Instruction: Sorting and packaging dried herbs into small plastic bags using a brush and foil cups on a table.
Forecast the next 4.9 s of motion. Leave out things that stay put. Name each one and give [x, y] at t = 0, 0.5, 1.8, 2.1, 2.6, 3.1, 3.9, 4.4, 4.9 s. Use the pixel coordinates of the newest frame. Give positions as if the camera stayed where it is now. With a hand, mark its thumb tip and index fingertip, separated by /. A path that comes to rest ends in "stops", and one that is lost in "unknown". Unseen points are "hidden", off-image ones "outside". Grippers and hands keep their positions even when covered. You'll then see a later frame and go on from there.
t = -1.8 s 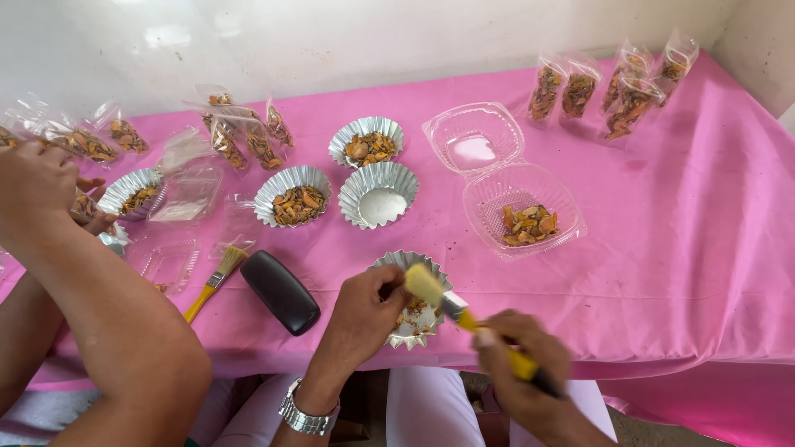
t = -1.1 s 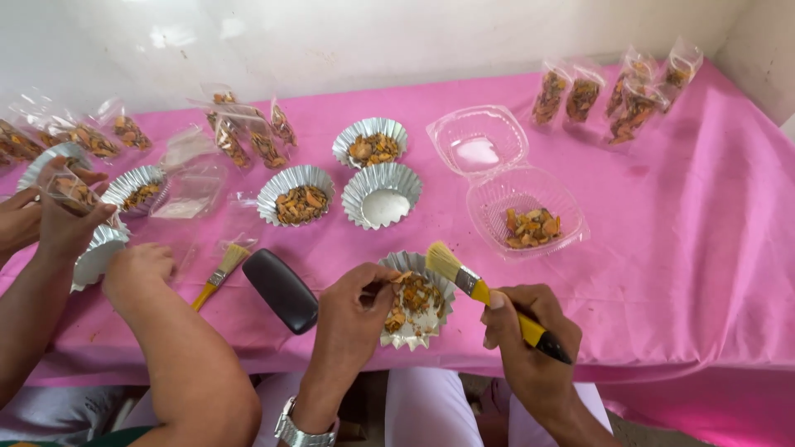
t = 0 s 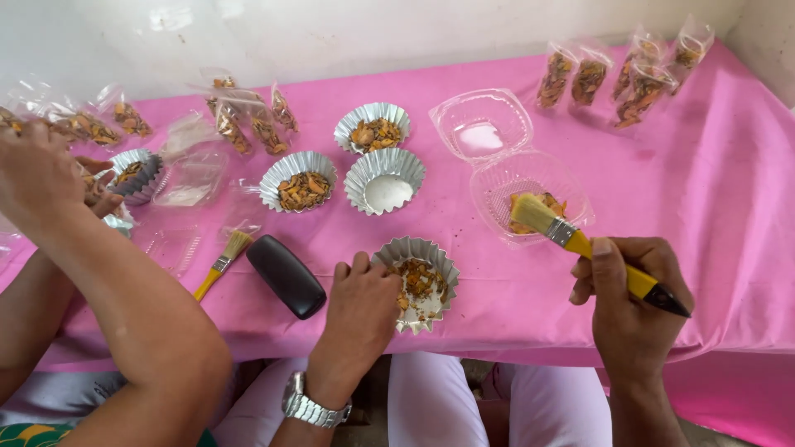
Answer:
yellow-handled paintbrush: [584, 246] [509, 281] [593, 242] [614, 246] [608, 255] [591, 267] [593, 274] [585, 280] [581, 280]
empty fluted foil cup: [384, 181] [384, 181] [384, 181] [384, 181] [374, 163] [64, 19] outside outside [5, 201]
left hand: [389, 304]/[390, 298] [404, 278]/[407, 285] [502, 191]/[515, 176] [375, 242]/[376, 255] [364, 193]/[365, 203] [47, 63]/[61, 64] outside outside [22, 226]/[27, 234]
right hand: [605, 240]/[602, 253] [522, 291]/[521, 293] [618, 242]/[615, 254] [642, 244]/[639, 258] [631, 250]/[629, 264] [611, 261]/[586, 282] [610, 283]/[596, 277] [598, 294]/[592, 281] unknown

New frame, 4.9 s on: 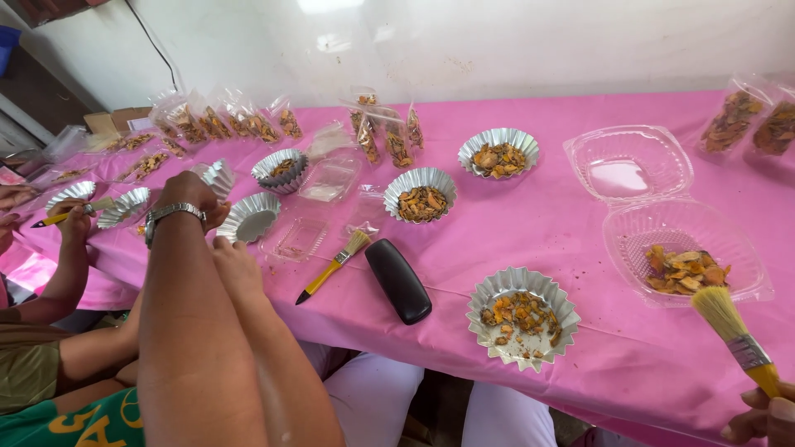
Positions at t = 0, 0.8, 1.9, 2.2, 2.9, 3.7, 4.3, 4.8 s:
yellow-handled paintbrush: [747, 368] [745, 367] [608, 366] [588, 350] [627, 350] [773, 358] [686, 359] [614, 359]
left hand: [216, 202]/[217, 208] [504, 300]/[512, 308] [495, 297]/[499, 302] [512, 302]/[511, 306] [518, 301]/[518, 313] [511, 336]/[517, 310] [519, 316]/[520, 314] [536, 293]/[537, 302]

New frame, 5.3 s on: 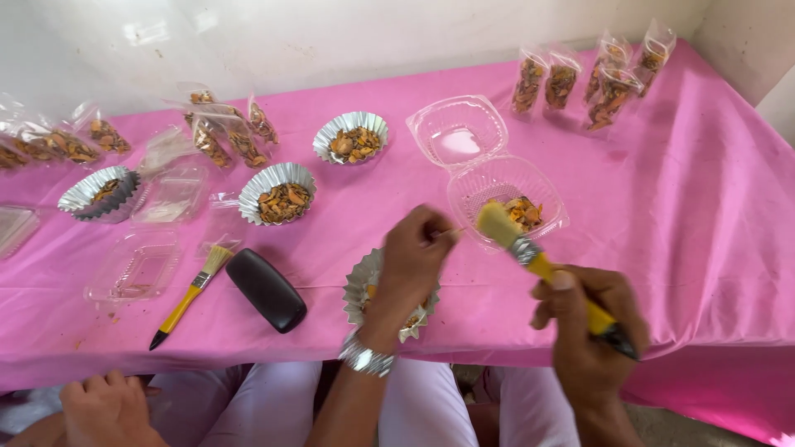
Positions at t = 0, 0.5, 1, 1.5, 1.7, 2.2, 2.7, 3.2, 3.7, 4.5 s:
yellow-handled paintbrush: [543, 268] [577, 264] [541, 280] [532, 285] [524, 285] [523, 287] [511, 290] [451, 312] [428, 323] [432, 325]
left hand: [458, 234]/[451, 236] [372, 282]/[374, 276] [364, 302]/[369, 289] [366, 308]/[372, 296] [369, 307]/[372, 298] [362, 317]/[380, 304] [365, 304]/[373, 300] [365, 286]/[379, 271] [370, 283]/[376, 279] [367, 271]/[373, 282]
right hand: [560, 282]/[559, 283] [603, 270]/[602, 276] [561, 285]/[559, 287] [549, 292]/[546, 291] [541, 292]/[539, 289] [540, 295]/[537, 292] [527, 298]/[522, 296] [462, 330]/[456, 318] [439, 337]/[436, 332] [444, 347]/[437, 339]

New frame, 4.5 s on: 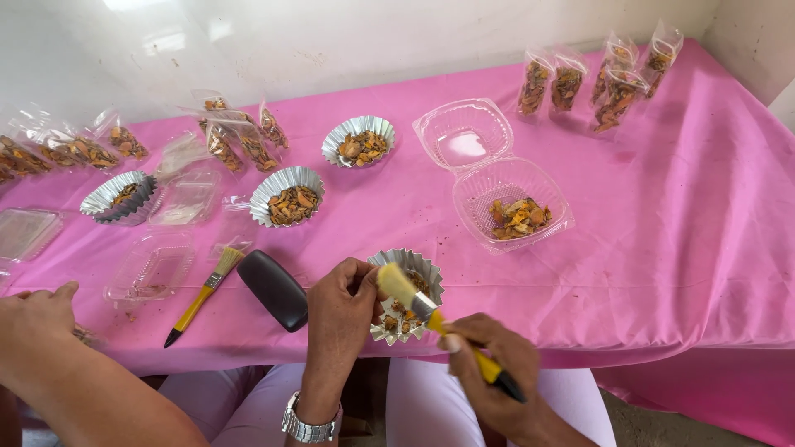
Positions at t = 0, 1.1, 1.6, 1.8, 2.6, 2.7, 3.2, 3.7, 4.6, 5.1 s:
yellow-handled paintbrush: [440, 323] [552, 276] [458, 313] [468, 308] [581, 267] [573, 272] [496, 300] [462, 310] [596, 272] [464, 321]
left hand: [377, 270]/[383, 281] [382, 297]/[402, 287] [403, 275]/[402, 287] [400, 270]/[402, 282] [409, 294]/[419, 289] [401, 304]/[417, 290] [400, 288]/[403, 291] [404, 269]/[407, 277] [413, 323]/[411, 315] [411, 283]/[413, 286]
right hand: [452, 345]/[445, 336] [571, 285]/[571, 287] [472, 327]/[467, 322] [476, 325]/[472, 319] [602, 273]/[603, 283] [593, 279]/[594, 285] [506, 319]/[504, 310] [473, 320]/[470, 320] [625, 274]/[622, 285] [485, 336]/[483, 333]

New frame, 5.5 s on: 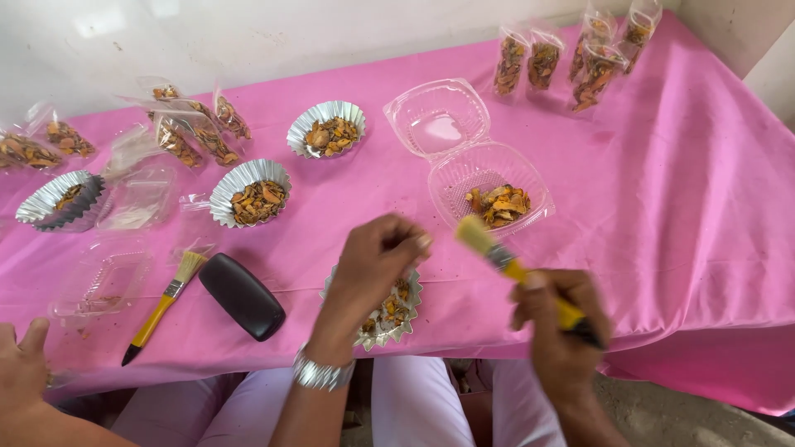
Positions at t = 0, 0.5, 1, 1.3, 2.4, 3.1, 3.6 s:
yellow-handled paintbrush: [519, 273] [613, 250] [585, 257] [524, 284] [588, 247] [544, 267] [443, 299]
left hand: [426, 239]/[423, 246] [384, 240]/[387, 259] [377, 309]/[392, 304] [377, 296]/[376, 297] [389, 249]/[394, 250] [370, 277]/[370, 276] [360, 273]/[354, 284]
right hand: [533, 283]/[532, 286] [646, 256]/[641, 263] [615, 261]/[611, 273] [544, 292]/[544, 299] [617, 253]/[614, 265] [568, 276]/[568, 281] [450, 310]/[452, 311]

